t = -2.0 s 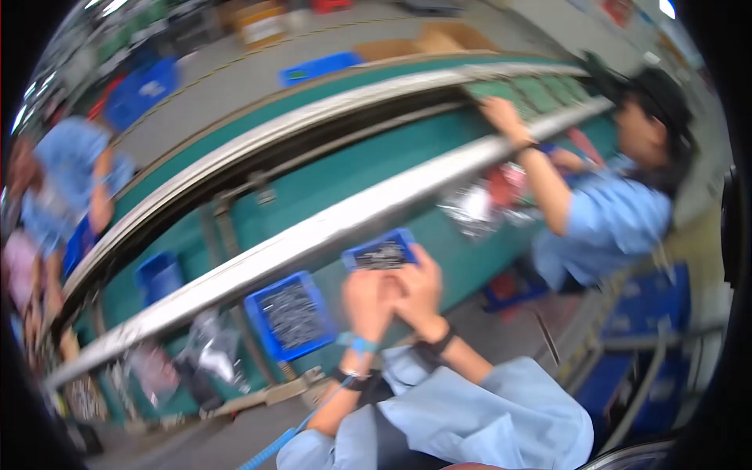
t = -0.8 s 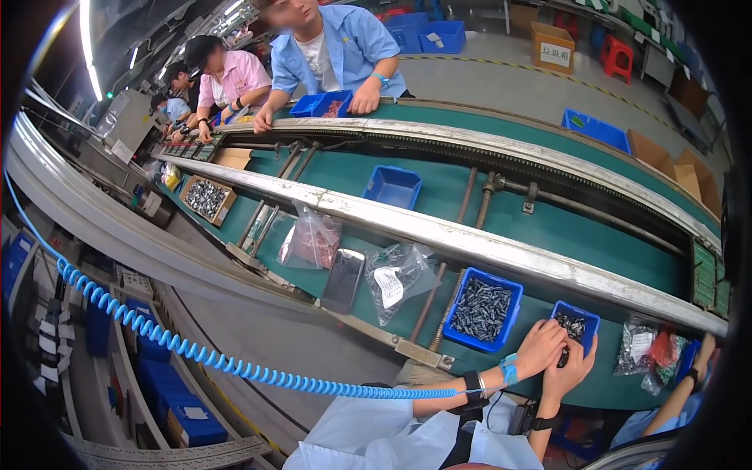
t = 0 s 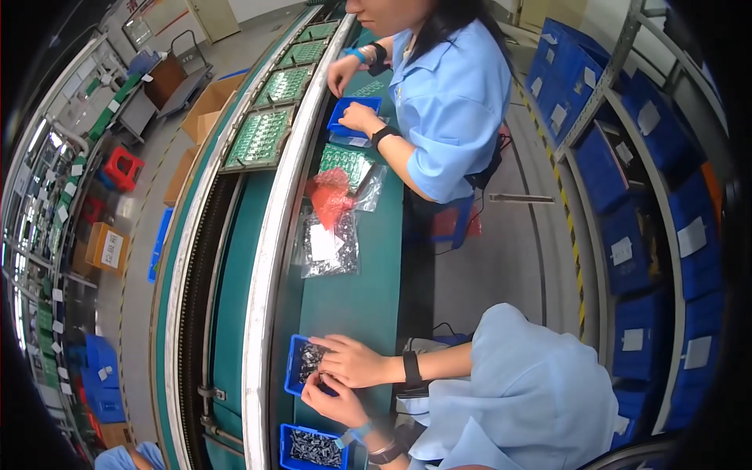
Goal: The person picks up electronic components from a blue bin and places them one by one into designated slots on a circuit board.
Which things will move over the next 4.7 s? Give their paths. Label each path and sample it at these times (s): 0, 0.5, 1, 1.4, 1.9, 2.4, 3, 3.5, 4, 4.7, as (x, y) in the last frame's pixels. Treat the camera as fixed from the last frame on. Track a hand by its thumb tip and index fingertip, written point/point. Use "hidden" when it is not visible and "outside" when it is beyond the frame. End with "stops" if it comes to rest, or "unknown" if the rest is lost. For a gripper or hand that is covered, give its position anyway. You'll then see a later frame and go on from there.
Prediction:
small black and silver electronic components: (327, 385) (347, 359) (344, 342) (343, 340) (339, 342) (341, 344) stops
left hand: (323, 374)/(314, 374) (335, 365)/(329, 362) (335, 349)/(330, 347) (337, 347)/(332, 344) (334, 348)/(329, 345) (332, 352)/(326, 348) (333, 354)/(327, 351) stops
right hand: (326, 373)/(326, 368) (339, 363)/(336, 362) (334, 344)/(331, 341) (335, 340)/(331, 337) (332, 344)/(329, 340) (332, 345)/(332, 341) (335, 344)/(332, 341) (334, 344)/(331, 341) (333, 344)/(330, 343) (336, 349)/(332, 348)

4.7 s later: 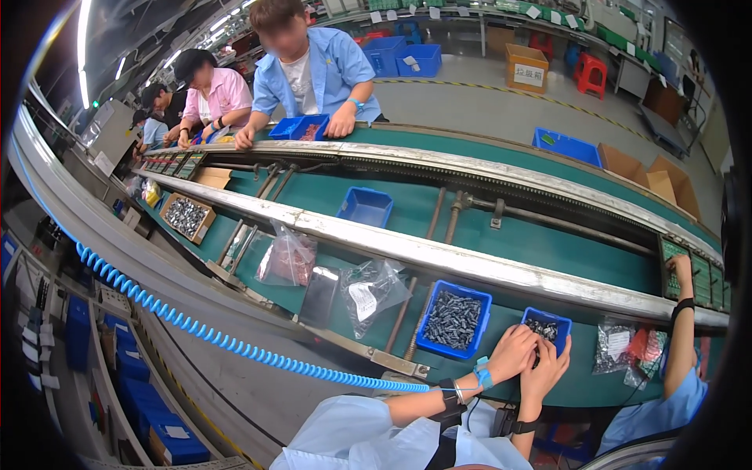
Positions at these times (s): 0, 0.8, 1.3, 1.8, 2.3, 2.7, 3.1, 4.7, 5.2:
right hand: (536, 351)/(539, 348) (543, 349)/(545, 350) (541, 348)/(544, 345) (540, 348)/(542, 343) (549, 348)/(551, 342) (453, 354)/(451, 343) (544, 341)/(548, 336) (542, 342)/(543, 341) (540, 347)/(542, 346)

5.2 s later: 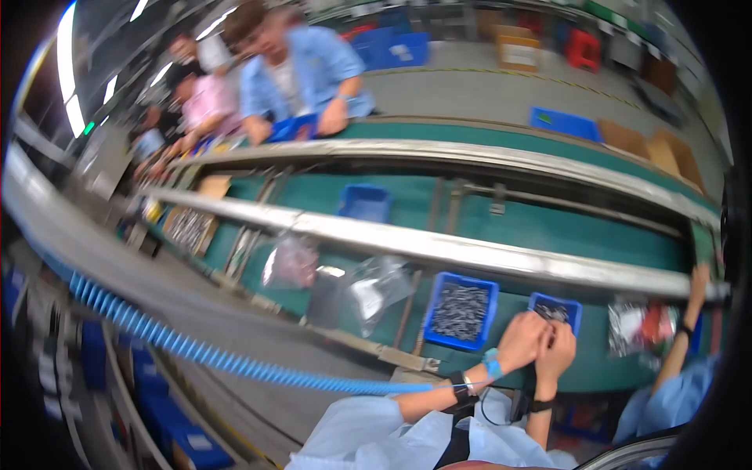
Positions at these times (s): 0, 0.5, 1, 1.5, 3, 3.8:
left hand: (545, 335)/(545, 330) (525, 325)/(527, 319) (523, 325)/(526, 319) (524, 327)/(528, 320) (539, 329)/(542, 321) (544, 327)/(543, 323)
right hand: (548, 328)/(549, 326) (533, 322)/(538, 314) (530, 322)/(537, 311) (530, 323)/(538, 312) (549, 319)/(555, 309) (554, 317)/(561, 307)

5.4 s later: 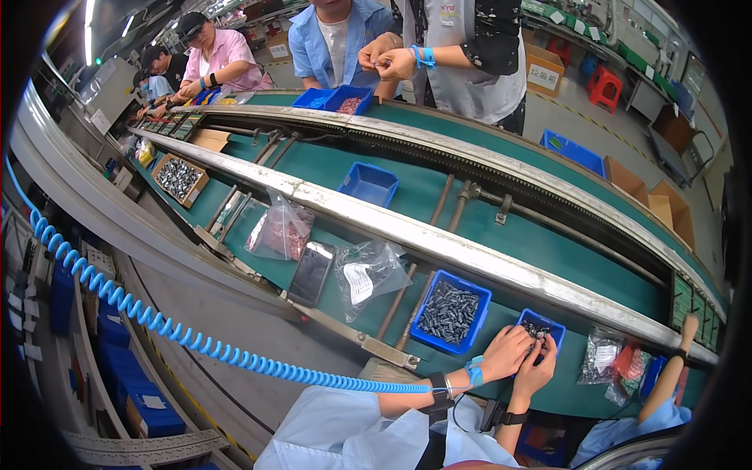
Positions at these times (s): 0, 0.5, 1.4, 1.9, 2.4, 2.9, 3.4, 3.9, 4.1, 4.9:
small black and silver electronic components: (542, 347) (541, 346) (540, 346) (540, 346) (540, 346) (540, 346) (539, 345) (540, 345) (538, 347) (513, 348)

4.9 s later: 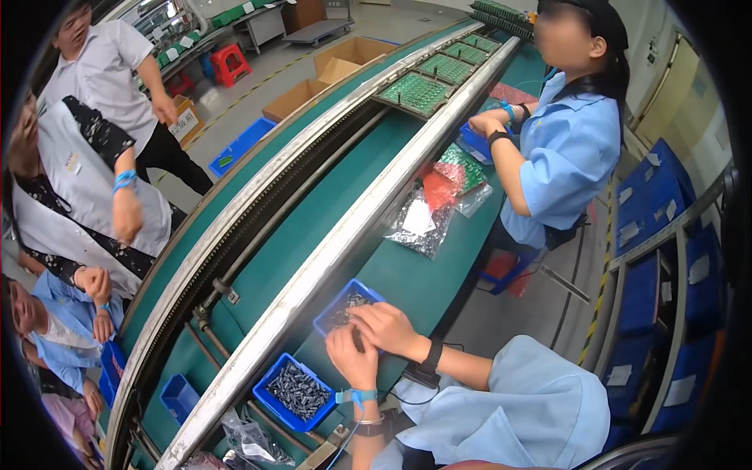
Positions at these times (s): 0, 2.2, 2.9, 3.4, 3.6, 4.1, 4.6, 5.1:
small black and silver electronic components: (357, 337) (356, 334) (357, 326) (356, 320) (366, 313) (368, 303) stops
left hand: (363, 333)/(354, 326) (360, 332)/(353, 325) (365, 328)/(357, 322) (366, 325)/(359, 318) (366, 322)/(358, 314) (368, 316)/(361, 309) (371, 312)/(365, 304) unknown
right hand: (356, 322)/(352, 312) (355, 320)/(350, 310) (356, 318)/(352, 310) (357, 315)/(353, 306) (363, 310)/(360, 302) (364, 304)/(361, 294) (367, 299)/(364, 289) (368, 298)/(364, 288)

